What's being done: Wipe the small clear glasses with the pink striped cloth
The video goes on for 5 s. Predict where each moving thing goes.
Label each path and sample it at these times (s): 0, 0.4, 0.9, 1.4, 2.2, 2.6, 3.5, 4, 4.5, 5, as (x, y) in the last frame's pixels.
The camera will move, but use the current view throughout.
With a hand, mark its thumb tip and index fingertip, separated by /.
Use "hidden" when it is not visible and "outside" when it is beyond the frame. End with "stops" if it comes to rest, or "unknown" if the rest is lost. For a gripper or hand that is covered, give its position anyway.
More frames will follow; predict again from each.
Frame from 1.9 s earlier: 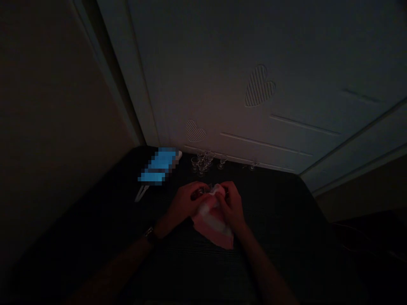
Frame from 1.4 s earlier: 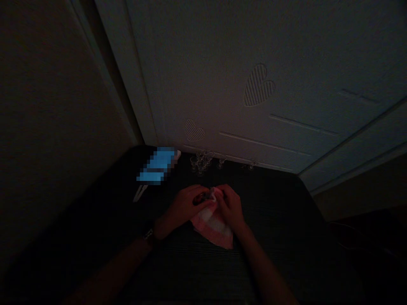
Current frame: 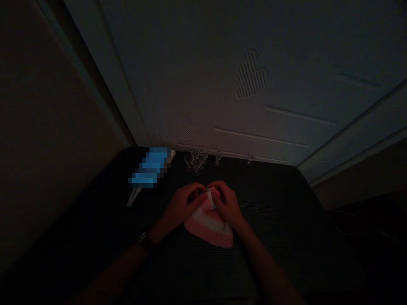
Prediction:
left hand: (206, 197)/(207, 192) (207, 198)/(210, 192) (209, 201)/(208, 198) (208, 202)/(209, 201) (206, 197)/(209, 196) (207, 202)/(212, 197) (205, 192)/(205, 200) (206, 195)/(207, 197) (206, 197)/(211, 186) (207, 198)/(212, 190)
right hand: (213, 194)/(209, 189) (216, 191)/(216, 190) (213, 195)/(214, 197) (214, 193)/(218, 200) (215, 192)/(216, 193) (214, 193)/(216, 194) (214, 197)/(210, 194) (211, 200)/(207, 187) (213, 200)/(212, 186) (215, 195)/(212, 190)

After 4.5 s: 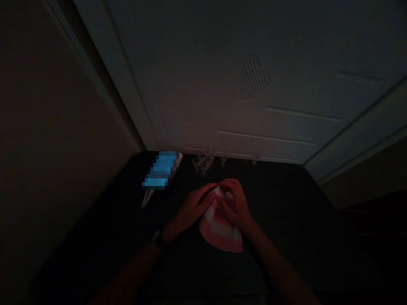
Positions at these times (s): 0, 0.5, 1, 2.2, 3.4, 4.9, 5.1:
right hand: (221, 198)/(221, 185) (223, 194)/(220, 189) (221, 195)/(221, 184) (220, 196)/(215, 188) (220, 192)/(220, 188) (222, 193)/(225, 181) (227, 187)/(224, 180)

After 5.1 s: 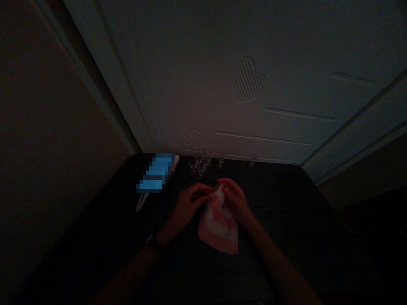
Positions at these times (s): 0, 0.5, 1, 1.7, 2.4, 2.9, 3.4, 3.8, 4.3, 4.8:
pink and white striped cloth: (218, 223) (218, 226) (218, 225) (220, 230) (225, 229) (224, 231) (224, 231) (219, 226) stops
small clear glass: (212, 191) (214, 194) (214, 195) (215, 193) (219, 196) (219, 199) (219, 198) (212, 188) (213, 190) (214, 192)
left hand: (210, 197)/(212, 191) (212, 199)/(214, 193) (213, 199)/(214, 194) (211, 199)/(213, 193) (215, 202)/(217, 196) (215, 207)/(219, 202) (216, 206)/(218, 200) (210, 194)/(210, 185) (212, 196)/(214, 189) (212, 198)/(214, 189)
right hand: (224, 190)/(221, 182) (223, 191)/(223, 187) (222, 190)/(222, 188) (226, 192)/(221, 192) (233, 191)/(235, 192) (225, 193)/(225, 187) (224, 191)/(222, 193) (228, 187)/(221, 187) (223, 191)/(224, 191) (224, 190)/(224, 191)

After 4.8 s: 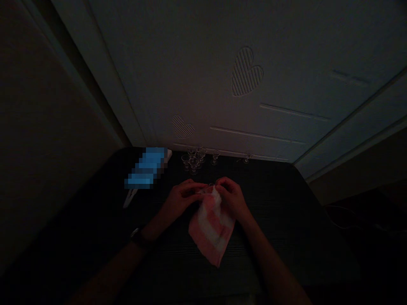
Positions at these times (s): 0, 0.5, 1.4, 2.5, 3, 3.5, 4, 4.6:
right hand: (217, 187)/(218, 188) (216, 187)/(217, 186) (215, 187)/(215, 190) (210, 193)/(214, 178) (208, 195)/(211, 180) (209, 193)/(209, 184) (210, 192)/(209, 185) (214, 189)/(213, 185)

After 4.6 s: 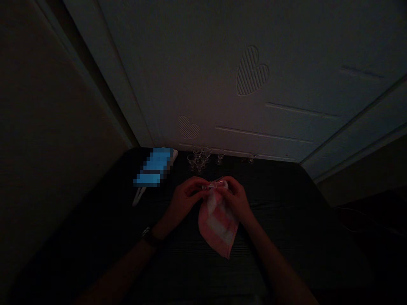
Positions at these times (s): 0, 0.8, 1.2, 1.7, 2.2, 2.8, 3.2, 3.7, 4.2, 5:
pink and white striped cloth: (219, 220) (220, 219) (223, 217) (219, 195) (217, 192) (217, 192) (210, 194) (213, 190) stops
left hand: (208, 192)/(209, 185) (211, 198)/(212, 192) (207, 194)/(205, 191) (198, 186)/(203, 186) (207, 190)/(211, 189) (205, 196)/(206, 190) (201, 187)/(200, 186) (208, 194)/(214, 190) (207, 192)/(212, 188) (199, 189)/(206, 183)
right hand: (219, 188)/(219, 184) (223, 186)/(224, 187) (230, 181)/(231, 183) (234, 179)/(237, 172) (209, 198)/(207, 191) (216, 190)/(215, 190) (215, 194)/(214, 193) (214, 195)/(214, 194) (215, 193)/(214, 191) (222, 186)/(222, 184)

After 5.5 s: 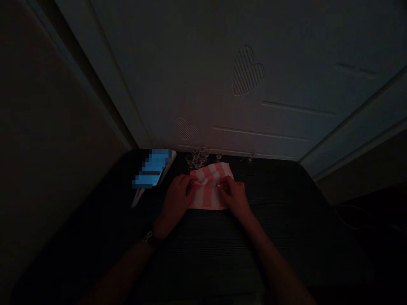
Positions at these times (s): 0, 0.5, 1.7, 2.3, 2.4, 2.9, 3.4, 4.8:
pink and white striped cloth: (211, 186) (210, 186) (212, 181) (211, 182) (211, 180) (212, 181) (214, 179) (210, 183)
small clear glass: (216, 186) (213, 192) (207, 186) (209, 190) (209, 189) (207, 194) (208, 191) (210, 190)
left hand: (194, 185)/(197, 182) (203, 194)/(204, 190) (202, 186)/(203, 181) (200, 186)/(203, 180) (200, 186)/(203, 179) (200, 186)/(203, 180) (203, 189)/(206, 184) (206, 196)/(210, 185)
right hand: (221, 188)/(220, 185) (218, 190)/(219, 189) (214, 192)/(213, 189) (215, 193)/(213, 191) (215, 193)/(213, 190) (211, 196)/(211, 197) (215, 193)/(212, 191) (213, 191)/(214, 194)

